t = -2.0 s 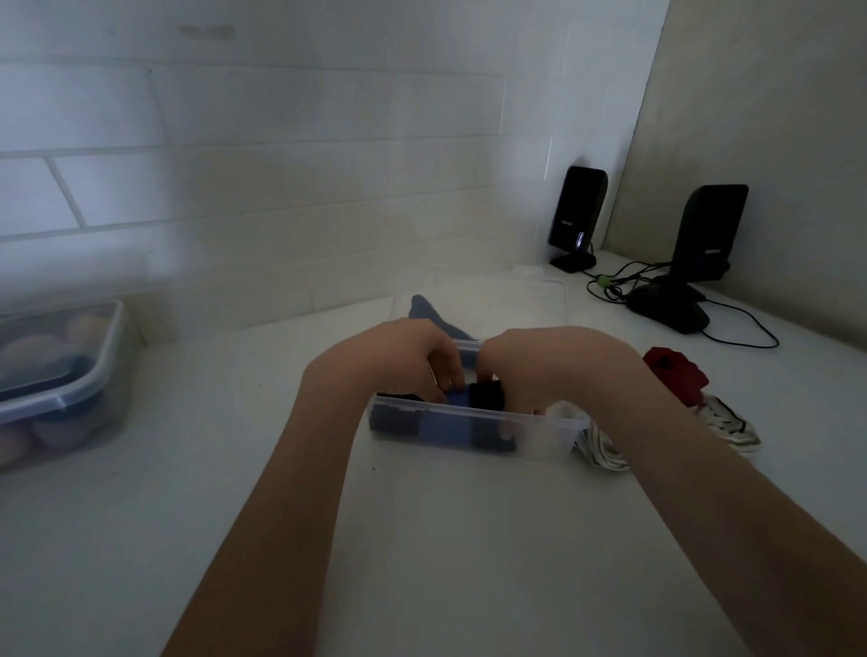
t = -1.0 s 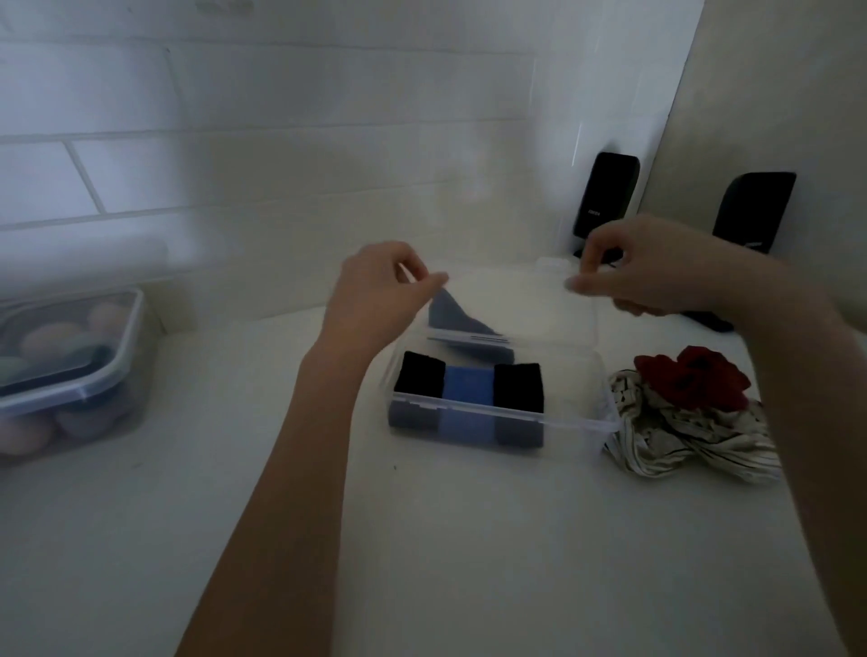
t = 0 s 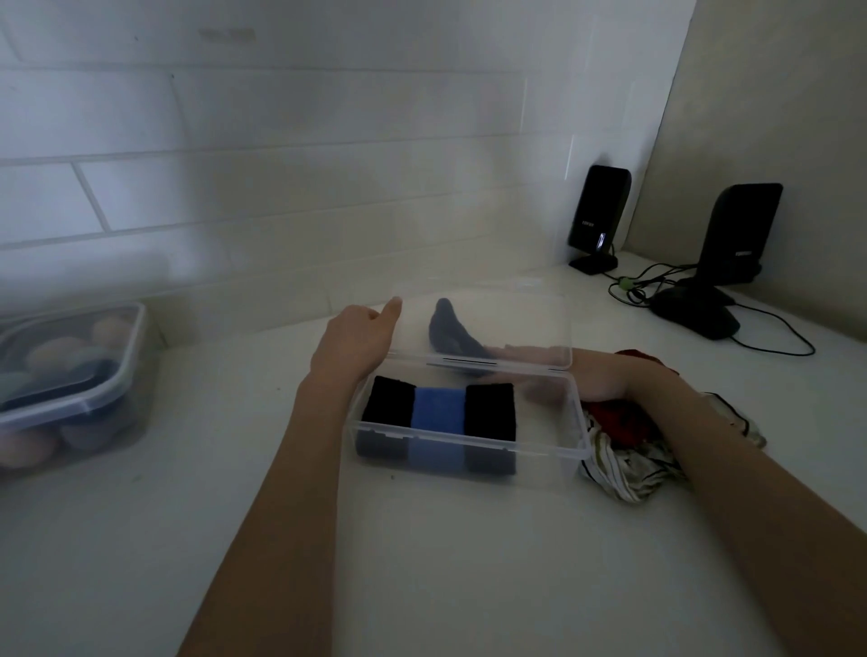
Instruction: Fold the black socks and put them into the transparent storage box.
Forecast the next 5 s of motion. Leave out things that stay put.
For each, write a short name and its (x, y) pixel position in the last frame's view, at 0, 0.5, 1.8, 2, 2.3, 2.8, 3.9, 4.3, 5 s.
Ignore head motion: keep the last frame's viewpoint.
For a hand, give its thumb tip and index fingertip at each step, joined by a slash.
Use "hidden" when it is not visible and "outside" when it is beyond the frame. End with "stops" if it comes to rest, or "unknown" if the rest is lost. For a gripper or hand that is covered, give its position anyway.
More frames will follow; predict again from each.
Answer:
transparent storage box with hinged lid: (469, 423) (468, 410) (494, 423) stops
black sock: (458, 341) (514, 319) (488, 270) (494, 253) (474, 269) (470, 288) (477, 283) (500, 305) (526, 327)
left hand: (397, 291)/(389, 340) (379, 286)/(370, 339) (504, 300)/(503, 284) (468, 275)/(432, 257) (450, 278)/(462, 271) (463, 287)/(483, 275) (486, 298)/(490, 262) (507, 294)/(514, 284) (532, 329)/(540, 321)
right hand: (518, 392)/(490, 363) (557, 312)/(545, 317) (484, 276)/(473, 258) (485, 277)/(472, 249) (480, 298)/(460, 279) (480, 275)/(477, 301) (484, 257)/(495, 282) (490, 244)/(500, 276) (495, 254)/(520, 294)

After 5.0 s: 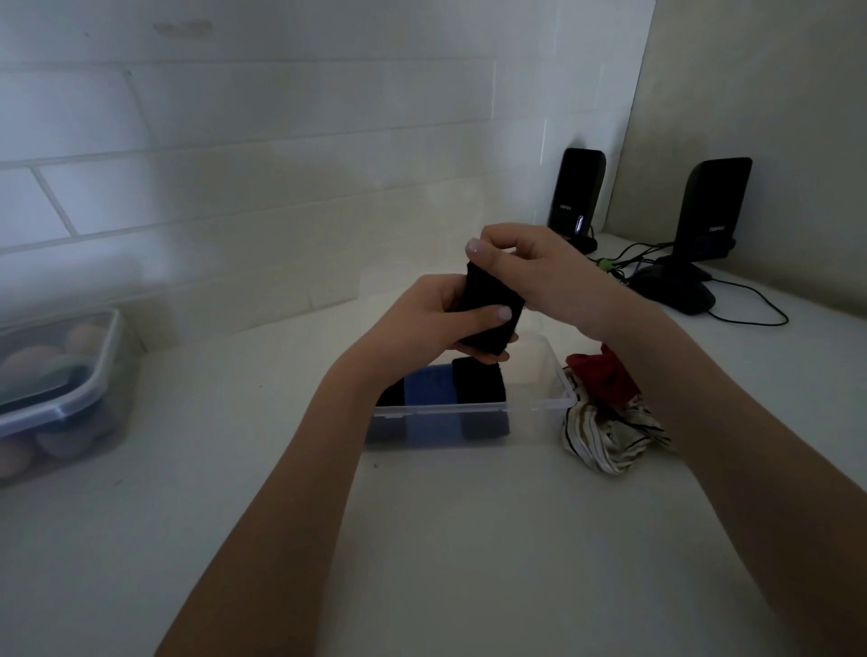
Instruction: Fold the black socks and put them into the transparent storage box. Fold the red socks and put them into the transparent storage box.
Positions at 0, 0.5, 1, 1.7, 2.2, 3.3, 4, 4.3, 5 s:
black sock: (490, 306) (501, 311) (531, 349) (533, 381) (532, 397) (527, 405) (527, 394) stops
red sock: (604, 375) (604, 375) (604, 375) (604, 375) (604, 375) (604, 375) (623, 376) (622, 342) (479, 273)
left hand: (506, 311)/(513, 303) (511, 319)/(518, 311) (509, 332)/(502, 333) (504, 386)/(495, 371) (504, 394)/(502, 380) (501, 397)/(507, 400) (493, 322)/(488, 333) (486, 304)/(485, 314) (451, 273)/(463, 274)
right hand: (465, 238)/(492, 277) (463, 249)/(474, 272) (475, 302)/(485, 309) (510, 369)/(501, 357) (505, 359)/(509, 358) (515, 420)/(501, 378) (586, 387)/(581, 355) (578, 326)/(574, 311) (492, 261)/(469, 255)

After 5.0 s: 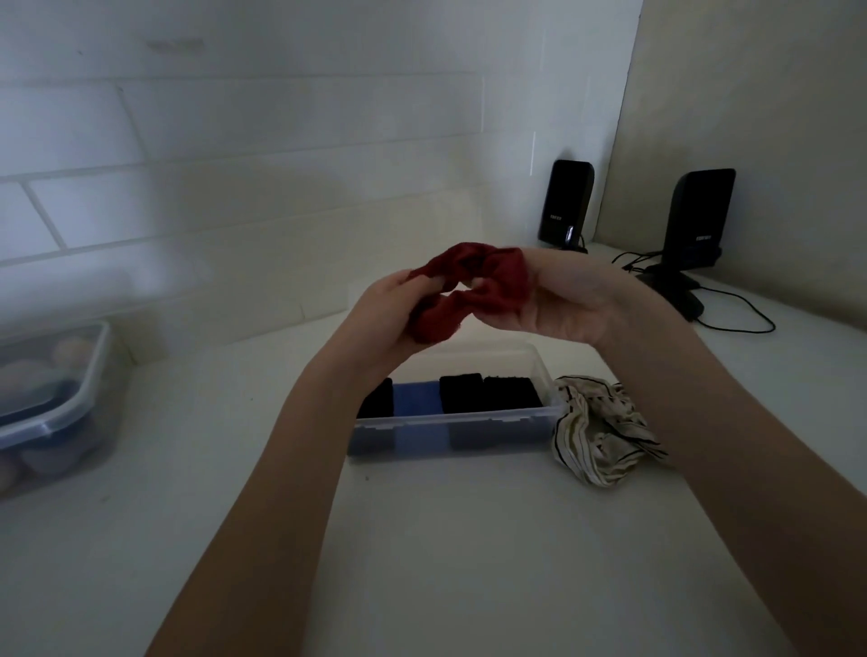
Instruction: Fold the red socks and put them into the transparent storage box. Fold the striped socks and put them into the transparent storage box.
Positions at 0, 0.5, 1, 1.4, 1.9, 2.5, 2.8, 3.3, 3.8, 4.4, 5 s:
red sock: (467, 284) (459, 289) (454, 277) (444, 296) (383, 368) (381, 396) (400, 401) (396, 396) stops
striped sock: (612, 429) (612, 429) (612, 429) (612, 429) (612, 429) (612, 429) (612, 429) (612, 429) (612, 429) (609, 307) (411, 268)
left hand: (441, 284)/(452, 286) (441, 283)/(433, 230) (459, 296)/(453, 240) (462, 318)/(455, 253) (400, 384)/(403, 326) (388, 387)/(400, 367) (402, 398)/(409, 379) (386, 408)/(396, 364) (444, 336)/(454, 342) (551, 284)/(549, 290) (402, 229)/(381, 176)
right hand: (481, 272)/(458, 267) (442, 306)/(446, 288) (462, 274)/(450, 247) (437, 288)/(430, 281) (379, 355)/(390, 346) (395, 403)/(386, 369) (408, 410)/(390, 382) (416, 412)/(396, 376) (562, 380)/(538, 349) (549, 234)/(534, 235) (442, 264)/(460, 307)

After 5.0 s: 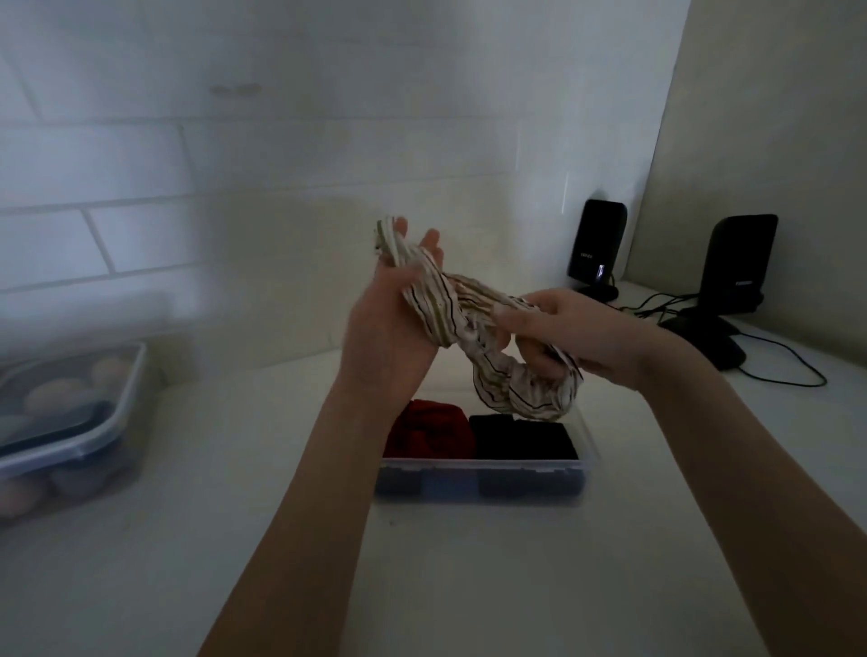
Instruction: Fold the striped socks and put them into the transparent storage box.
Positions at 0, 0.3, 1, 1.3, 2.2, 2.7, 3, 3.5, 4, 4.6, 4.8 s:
striped sock: (481, 332) (515, 352) (547, 374) (511, 341) (537, 407) (524, 418) (525, 437) (528, 448) (525, 459) (523, 469) (518, 469)
left hand: (444, 269)/(423, 215) (505, 302)/(512, 279) (493, 326)/(496, 334) (448, 310)/(449, 275) (469, 397)/(512, 374) (466, 392)/(508, 369) (478, 437)/(506, 402) (507, 445)/(518, 408) (481, 463)/(499, 418) (479, 455)/(497, 415) (479, 464)/(495, 420)
right hand: (482, 306)/(497, 349) (504, 314)/(470, 303) (491, 295)/(476, 313) (521, 305)/(553, 296) (540, 391)/(524, 376) (540, 398)/(500, 372) (539, 421)/(502, 387) (535, 436)/(505, 401) (536, 444)/(500, 403) (540, 451)/(510, 420) (535, 460)/(526, 429)

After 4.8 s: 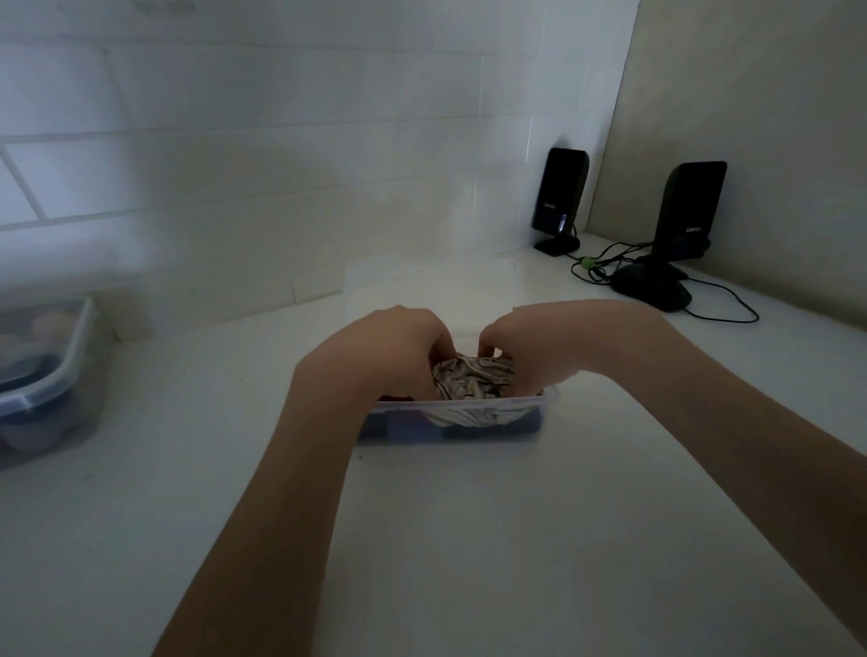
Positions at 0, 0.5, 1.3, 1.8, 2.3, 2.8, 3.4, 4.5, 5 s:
transparent storage box with hinged lid: (442, 410) (442, 410) (442, 410) (442, 410) (442, 410) (442, 410) (442, 410) (461, 385) (458, 381)
striped sock: (474, 383) (485, 385) (491, 385) (497, 381) (481, 384) (486, 376) (462, 375) (491, 352) (470, 357)
left hand: (444, 399)/(459, 360) (449, 399)/(455, 360) (451, 404)/(467, 361) (452, 404)/(466, 360) (458, 401)/(469, 361) (475, 364)/(478, 343) (407, 393)/(423, 365) (386, 309)/(354, 290) (376, 287)/(371, 281)
right hand: (497, 394)/(489, 368) (507, 392)/(476, 362) (544, 390)/(524, 365) (498, 367)/(494, 340) (488, 394)/(472, 360) (500, 384)/(482, 350) (448, 382)/(430, 365) (508, 347)/(517, 268) (437, 326)/(479, 389)

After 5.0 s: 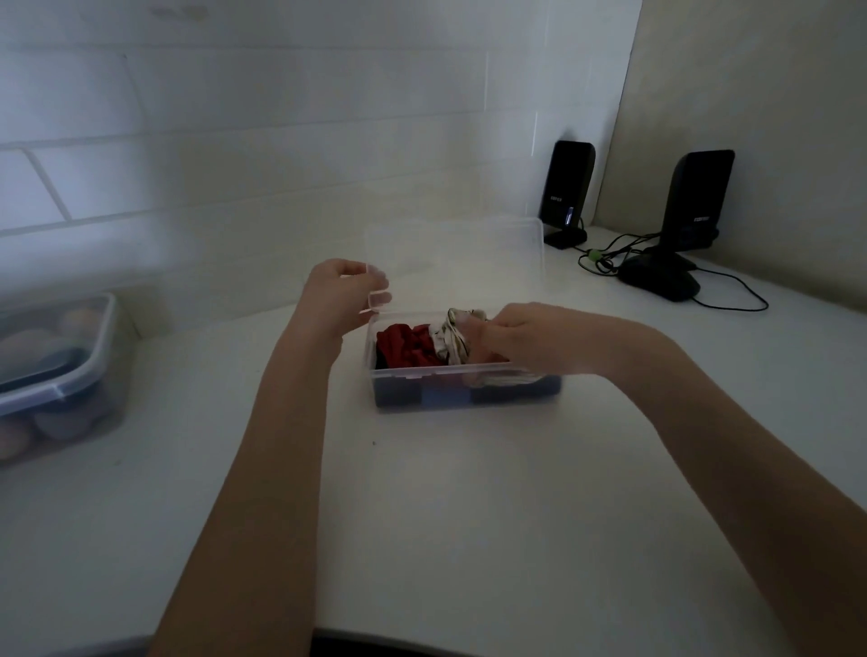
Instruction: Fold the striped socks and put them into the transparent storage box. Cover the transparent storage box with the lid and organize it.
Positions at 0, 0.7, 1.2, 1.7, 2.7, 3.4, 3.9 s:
transparent storage box with hinged lid: (467, 366) (462, 357) (464, 352) (464, 352) (438, 335) (227, 320) (188, 306)
striped sock: (478, 345) (478, 320) (492, 338) (492, 338) (492, 338) hidden hidden
left hand: (386, 280)/(381, 274) (344, 222)/(386, 254) (399, 283)/(404, 280) (416, 355)/(433, 320) (420, 375)/(420, 289) (254, 345)/(231, 335) (226, 348)/(199, 340)
right hand: (446, 315)/(488, 376) (439, 336)/(477, 351) (561, 218)/(557, 223) (500, 336)/(496, 294) (497, 336)/(476, 302) (263, 336)/(244, 305) (221, 320)/(213, 298)

